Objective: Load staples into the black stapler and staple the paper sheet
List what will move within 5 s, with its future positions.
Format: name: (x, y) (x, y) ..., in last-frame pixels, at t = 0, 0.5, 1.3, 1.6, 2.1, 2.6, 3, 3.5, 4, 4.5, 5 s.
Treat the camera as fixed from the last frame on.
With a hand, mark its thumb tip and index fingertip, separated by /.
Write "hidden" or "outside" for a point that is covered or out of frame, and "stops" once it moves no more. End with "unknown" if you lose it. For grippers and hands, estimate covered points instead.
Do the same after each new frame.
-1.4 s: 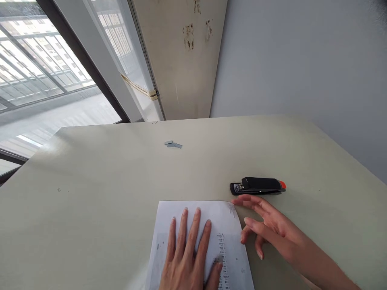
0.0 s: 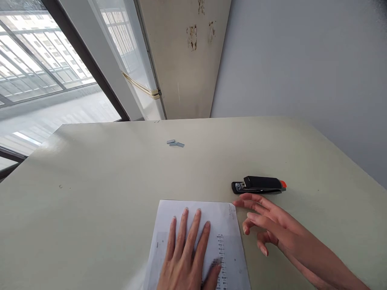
printed white paper sheet: (198, 250) (198, 253) (200, 254) (204, 254) (286, 229) (344, 211) (349, 200) (339, 190) (335, 186) stops
left hand: (212, 255)/(211, 224) (212, 259)/(212, 228) (213, 260)/(212, 228) (217, 261)/(215, 229) (220, 258)/(219, 226) (219, 256)/(219, 224) (218, 254)/(219, 223) (214, 224)/(221, 197) (224, 192)/(227, 176) (237, 177)/(232, 165) (195, 151)/(201, 159)
right hand: (248, 207)/(238, 199) (233, 207)/(237, 215) (232, 226)/(232, 246) (233, 239)/(250, 260) unknown

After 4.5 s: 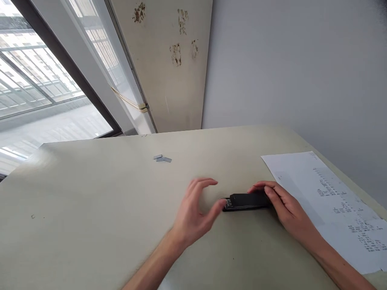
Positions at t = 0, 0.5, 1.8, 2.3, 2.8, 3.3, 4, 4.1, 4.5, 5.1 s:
black stapler with orange button: (248, 201) (246, 202) (251, 228) (259, 194) (249, 199) stops
short silver staple strip: hidden (219, 204) hidden (202, 210) (212, 221) (228, 238) (273, 175) (268, 181) stops
left hand: (224, 200)/(218, 185) (179, 174)/(186, 180) (201, 185)/(211, 187) (200, 186)/(213, 189) (212, 194)/(227, 203) (225, 206)/(244, 221) (225, 205)/(245, 221) (225, 205)/(245, 223) (226, 207)/(232, 213) (215, 210)/(210, 181)
right hand: (265, 188)/(253, 188) (264, 188)/(253, 189) (244, 209)/(233, 223) (256, 195)/(259, 188) (251, 212)/(253, 194) (230, 238)/(226, 233) (275, 179)/(274, 179) (268, 181)/(270, 181) (265, 193)/(260, 183) (251, 203)/(246, 191)

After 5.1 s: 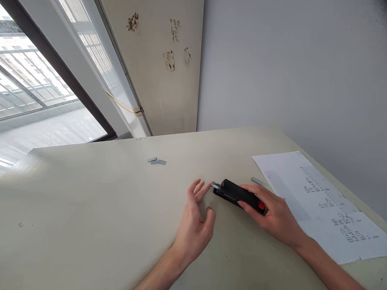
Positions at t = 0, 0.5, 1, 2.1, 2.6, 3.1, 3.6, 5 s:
printed white paper sheet: (310, 200) (310, 200) (310, 200) (310, 200) (310, 200) (310, 200) (277, 210) (136, 236)
black stapler with orange button: (240, 197) (233, 208) (182, 184) (138, 169) stops
short silver staple strip: (257, 181) (257, 181) (257, 181) (257, 181) (257, 181) (255, 183) (262, 175) (196, 179)
left hand: (209, 210)/(203, 182) (224, 215)/(218, 191) (176, 184)/(175, 178) (137, 173)/(114, 156) (176, 199)/(179, 194) (175, 200)/(178, 201) (188, 210)/(190, 207) (153, 217)/(159, 198)
right hand: (242, 202)/(237, 191) (238, 214)/(229, 202) (237, 209)/(234, 184) (237, 207)/(228, 190) (264, 182)/(259, 170) (260, 184)/(259, 184) (268, 177)/(260, 179) (199, 178)/(200, 181)

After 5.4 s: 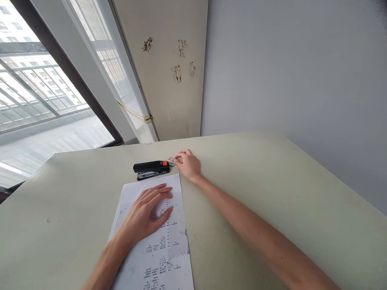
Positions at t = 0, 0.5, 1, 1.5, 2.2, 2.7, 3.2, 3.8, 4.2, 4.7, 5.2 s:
printed white paper sheet: (152, 230) (148, 217) stops
black stapler with orange button: (152, 169) (152, 169) (152, 169) (152, 169) (152, 169) (152, 169) (152, 169) (150, 170) (150, 170) (185, 175) (217, 198)
left hand: (170, 209)/(174, 199) (167, 209)/(172, 199) (216, 219)/(212, 229) (217, 215)/(213, 225) (215, 216)/(211, 224) (214, 215)/(211, 223) (214, 218)/(209, 225) (150, 169)/(145, 163) (151, 169)/(145, 168) (183, 176)/(178, 172) (218, 203)/(212, 197)
right hand: (173, 159)/(175, 161) (204, 182)/(202, 187) (219, 192)/(217, 198) (218, 194)/(216, 200) (216, 194)/(215, 201) (216, 195)/(215, 202) (216, 196)/(215, 203) (216, 197)/(215, 204) (216, 197)/(216, 205) (221, 185)/(216, 189) (229, 181)/(226, 193)

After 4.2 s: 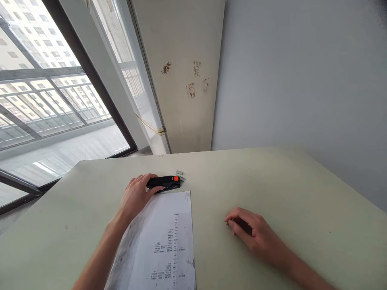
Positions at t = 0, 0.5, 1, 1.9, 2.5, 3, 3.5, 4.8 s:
black stapler with orange button: (163, 184) (197, 193) (232, 223) (233, 225) (232, 226) (235, 225) (251, 218) (249, 215)
left hand: (164, 184)/(158, 181) (195, 196)/(191, 190) (233, 229)/(226, 220) (216, 237)/(210, 222) (216, 234)/(209, 226) (215, 232)/(207, 227) (212, 227)/(205, 225) (196, 179)/(193, 178)
right hand: (230, 222)/(230, 231) (236, 208)/(230, 210) (245, 205)/(242, 218) (250, 212)/(236, 207) (251, 215)/(238, 203) (242, 231)/(241, 224) (257, 223)/(257, 218) (255, 222)/(255, 213)

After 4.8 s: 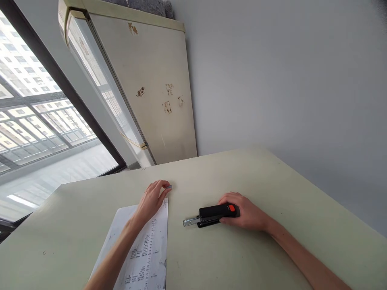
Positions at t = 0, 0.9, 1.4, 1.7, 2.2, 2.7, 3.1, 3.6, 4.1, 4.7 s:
silver staple strip: hidden (164, 217) (161, 220) (166, 219) (168, 218) (186, 221) (190, 220) stops
left hand: (171, 189)/(170, 188) (163, 218)/(165, 221) (163, 222)/(158, 221) (162, 220)/(162, 223) (165, 221)/(166, 219) (183, 226)/(186, 222) (185, 223)/(190, 221) (187, 223)/(192, 221) (189, 224)/(195, 220) (185, 223)/(185, 224)

